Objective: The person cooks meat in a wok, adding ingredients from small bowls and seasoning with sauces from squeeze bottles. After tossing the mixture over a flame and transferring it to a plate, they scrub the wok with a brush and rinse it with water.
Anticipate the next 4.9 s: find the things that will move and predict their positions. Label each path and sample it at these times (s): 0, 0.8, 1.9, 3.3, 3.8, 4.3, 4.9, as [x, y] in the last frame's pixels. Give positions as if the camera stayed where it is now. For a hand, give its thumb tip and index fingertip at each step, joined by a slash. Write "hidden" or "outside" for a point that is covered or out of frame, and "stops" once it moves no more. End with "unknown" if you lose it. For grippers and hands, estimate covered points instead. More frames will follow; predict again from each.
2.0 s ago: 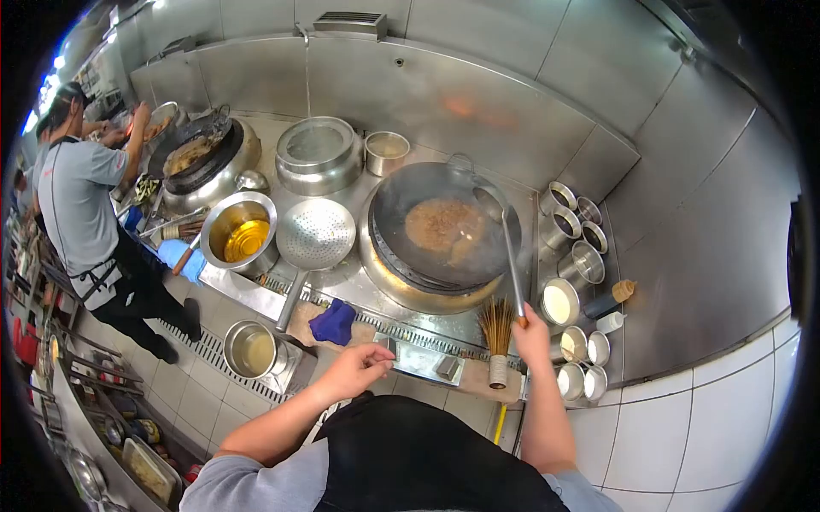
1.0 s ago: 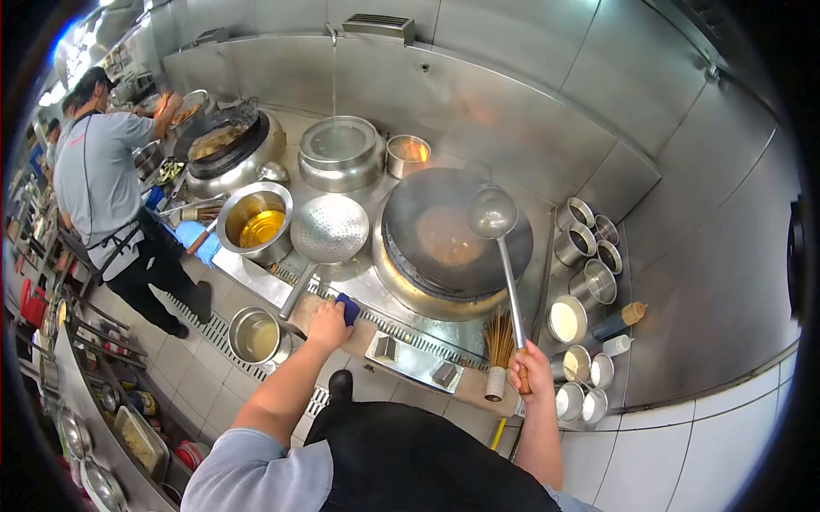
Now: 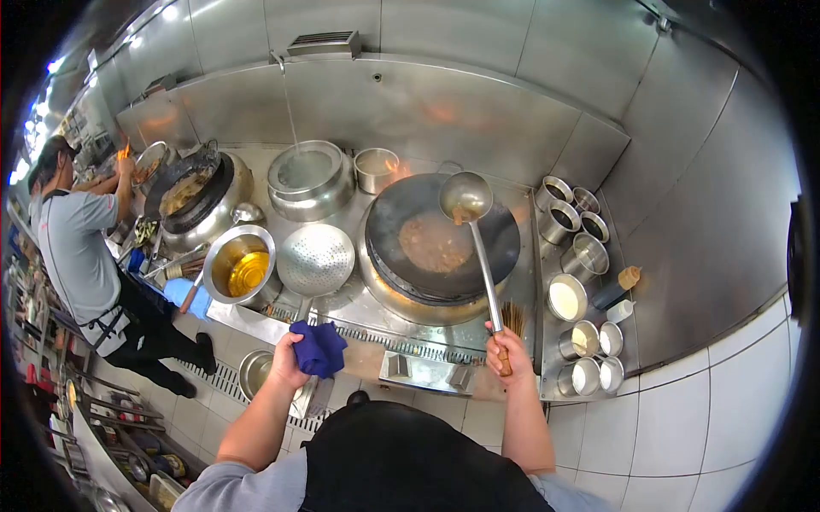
long steel ladle with wooden grip: [484, 260] [463, 245] [399, 119] [593, 333] [594, 336] stops
dark blue cloth: [318, 348] [342, 369] [282, 350] [545, 324] stops
left hand: [301, 335]/[323, 328] [319, 353]/[360, 343] [268, 345]/[298, 336] [548, 301]/[546, 314] [556, 306]/[551, 314] [553, 306]/[548, 309] [556, 305]/[548, 308]
right hand: [500, 337]/[489, 326] [480, 316]/[477, 314] [406, 114]/[410, 115] [588, 397]/[594, 387] [589, 398]/[595, 386] [595, 396]/[599, 384] [592, 391]/[591, 389]

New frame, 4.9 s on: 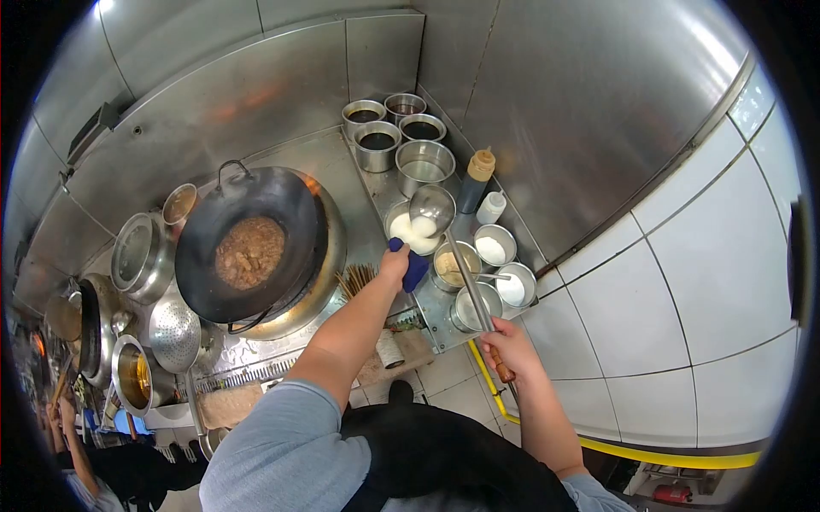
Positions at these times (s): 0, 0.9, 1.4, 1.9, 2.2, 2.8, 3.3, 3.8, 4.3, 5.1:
long steel ladle with wooden grip: [461, 266] [458, 272] [286, 279] [262, 279] [240, 294] [250, 281] [271, 335] [261, 317] [258, 316] [184, 344]
dark blue cloth: [411, 265] [329, 364] [255, 344] [262, 328] [261, 327] [264, 321] [253, 358] [256, 364] [241, 345] [255, 403]
black wok: [251, 244] [251, 244] [251, 244] [253, 246] [252, 245] [253, 245] [240, 278] [239, 280] [236, 269] [232, 258]
left hand: [406, 242]/[403, 247] [313, 340]/[329, 348] [220, 333]/[245, 322] [251, 310]/[254, 312] [243, 308]/[254, 309] [252, 303]/[260, 303] [235, 333]/[241, 334] [243, 345]/[250, 348] [232, 331]/[239, 333] [244, 379]/[259, 386]
right hand: [482, 336]/[480, 333] [492, 342]/[490, 338] [333, 322]/[330, 317] [309, 330]/[304, 321] [303, 344]/[298, 331] [314, 341]/[308, 312] [371, 378]/[349, 346] [348, 349]/[328, 321] [333, 355]/[318, 322] [247, 409]/[234, 374]

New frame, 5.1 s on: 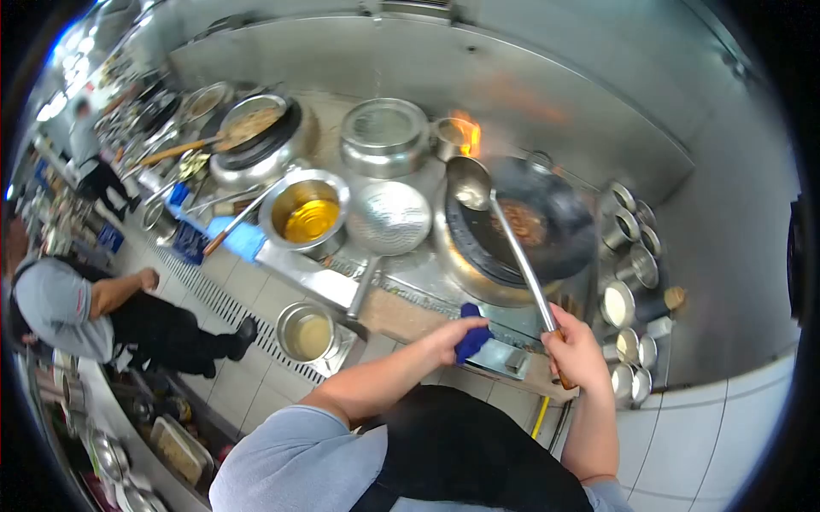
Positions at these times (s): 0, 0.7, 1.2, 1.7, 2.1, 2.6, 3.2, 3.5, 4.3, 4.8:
long steel ladle with wooden grip: [516, 251] [339, 232] [560, 258] [572, 276] [564, 269] [561, 267] [590, 297] [559, 301] [574, 253] [577, 302]
dark blue cloth: [471, 335] [419, 344] [489, 297] [508, 283] [499, 307] [496, 308] [486, 330] [498, 314] [489, 279] [480, 279]
black wok: [525, 221] [525, 221] [525, 221] [531, 219] [521, 231] [526, 229] [541, 237] [540, 244] [537, 221] [523, 221]
left hand: [487, 311]/[488, 325] [428, 327]/[434, 333] [483, 268]/[500, 285] [510, 269]/[514, 271] [502, 290]/[506, 292] [500, 291]/[504, 293] [491, 312]/[494, 300] [500, 295]/[502, 297] [491, 265]/[488, 258] [485, 266]/[482, 262]
right hand: [544, 338]/[542, 306] [382, 273]/[376, 261] [558, 313]/[562, 294] [592, 364]/[596, 336] [585, 339]/[587, 313] [573, 341]/[579, 315] [597, 344]/[598, 349] [584, 337]/[568, 331] [604, 333]/[580, 310] [597, 346]/[600, 342]

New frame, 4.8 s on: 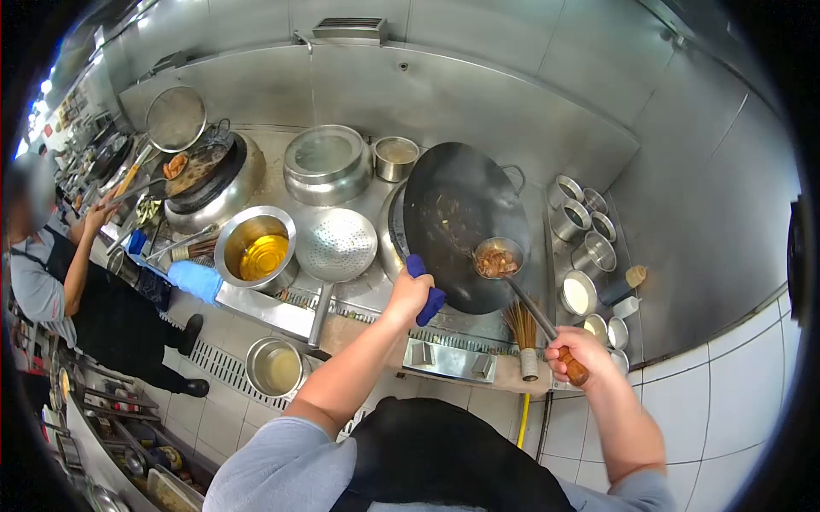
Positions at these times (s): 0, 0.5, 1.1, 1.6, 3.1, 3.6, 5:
long steel ladle with wooden grip: [527, 301] [531, 234] [538, 307] [522, 311] outside outside outside
dark blue cloth: [428, 293] [431, 292] [442, 300] [394, 482] outside stops
left hand: [431, 280]/[428, 276] [432, 279]/[431, 275] [441, 273]/[450, 285] [396, 468]/[392, 465] outside stops
right hand: [555, 340]/[557, 336] [574, 321]/[552, 293] [566, 351]/[557, 343] [558, 337]/[540, 329] outside outside outside

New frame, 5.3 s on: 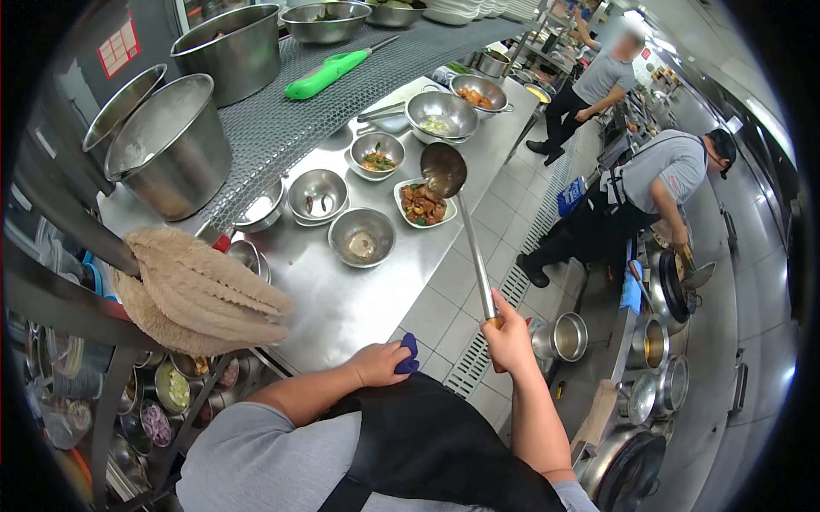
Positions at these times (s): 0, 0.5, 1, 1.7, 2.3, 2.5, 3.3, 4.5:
long steel ladle with wooden grip: [470, 237] [485, 236] [602, 307] [644, 496] [689, 445] [672, 434] [684, 396] [662, 493]
dark blue cloth: [407, 355] [407, 354] [436, 350] [558, 418] [609, 419] [608, 419] [604, 414] [604, 414]
left hand: [407, 372]/[405, 356] [407, 374]/[406, 355] [452, 349]/[440, 334] [568, 424]/[567, 410] [603, 423]/[609, 416] [602, 423]/[608, 417] [615, 409]/[615, 405] [513, 478]/[510, 477]
right hand: [486, 325]/[493, 295] [495, 331]/[502, 297] [595, 396]/[596, 366] [611, 510]/[613, 507] [675, 466]/[673, 466] [664, 449]/[662, 450] [679, 406]/[678, 407] [644, 511]/[642, 509]

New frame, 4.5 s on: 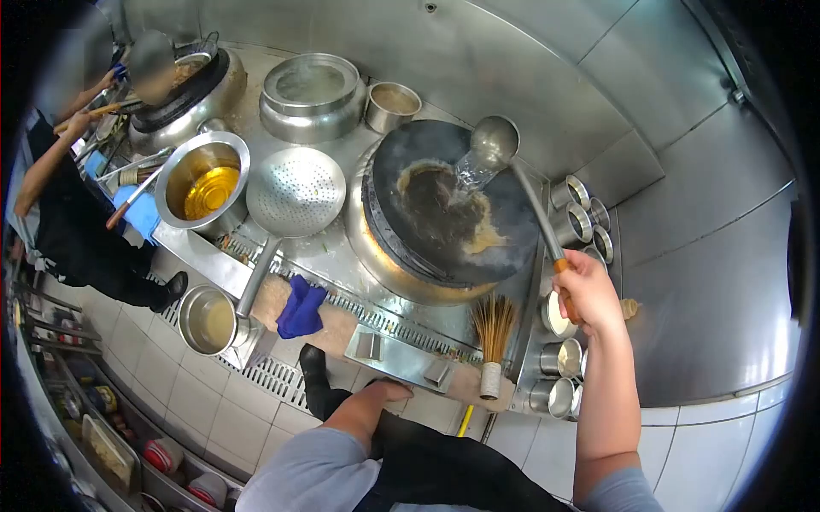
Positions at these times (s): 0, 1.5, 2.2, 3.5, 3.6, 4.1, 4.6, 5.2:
long steel ladle with wooden grip: [532, 201] [446, 126] [516, 269] [433, 219] [427, 221] [434, 218] [432, 230] [379, 212]
bamboo wok brush: [493, 343] [493, 343] [493, 343] [467, 180] [441, 209] [450, 229] [439, 217] [543, 185]
left hand: [408, 400]/[409, 388] [255, 392]/[260, 394] [440, 386]/[443, 370] [350, 254]/[348, 236] [344, 253]/[346, 231] [334, 253]/[358, 223] [346, 251]/[356, 226] [299, 288]/[280, 290]
right hand: [556, 276]/[548, 268] [501, 164]/[478, 166] [511, 347]/[511, 328] [490, 217]/[486, 210] [484, 227]/[480, 213] [489, 240]/[485, 226] [485, 230]/[482, 223] [569, 240]/[583, 212]

